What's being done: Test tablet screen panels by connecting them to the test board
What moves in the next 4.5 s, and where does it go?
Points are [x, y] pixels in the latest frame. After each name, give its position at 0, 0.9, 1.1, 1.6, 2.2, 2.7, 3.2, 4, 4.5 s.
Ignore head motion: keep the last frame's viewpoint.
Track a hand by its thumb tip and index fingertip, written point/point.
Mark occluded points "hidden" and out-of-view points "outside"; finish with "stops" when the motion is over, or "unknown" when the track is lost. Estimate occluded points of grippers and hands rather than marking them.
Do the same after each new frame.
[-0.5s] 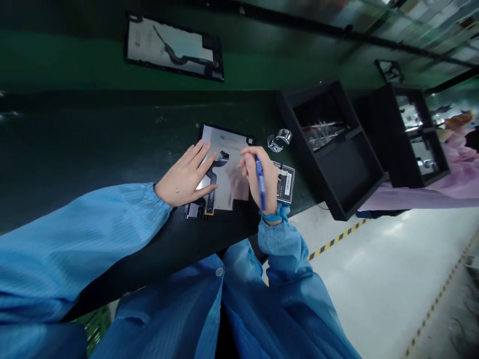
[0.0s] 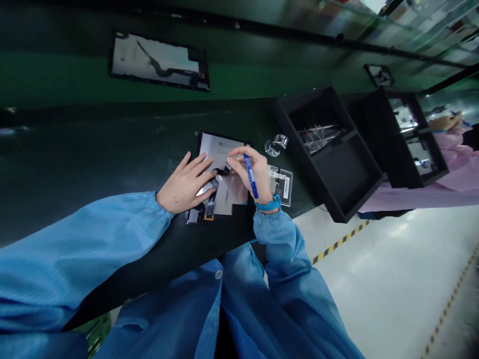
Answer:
tablet screen panel with flex cable: [220, 179] [229, 184] [230, 185] [227, 183] [226, 181] [226, 181] [226, 180] [222, 183] [225, 184]
blue pen: [251, 177] [273, 198] [287, 198] [288, 198] [277, 214] [276, 214] [276, 214] [266, 210] [258, 219]
left hand: [214, 187]/[218, 173] [248, 184]/[244, 181] [255, 191]/[251, 182] [254, 183]/[251, 181] [255, 191]/[253, 191] [253, 194]/[251, 195] [253, 194]/[251, 195] [251, 194]/[250, 194] [195, 207]/[183, 174]
right hand: [225, 158]/[229, 156] [242, 172]/[245, 170] [253, 174]/[255, 172] [284, 170]/[275, 165] [270, 187]/[261, 181] [269, 188]/[260, 182] [268, 188]/[260, 183] [255, 188]/[260, 177] [240, 232]/[258, 174]

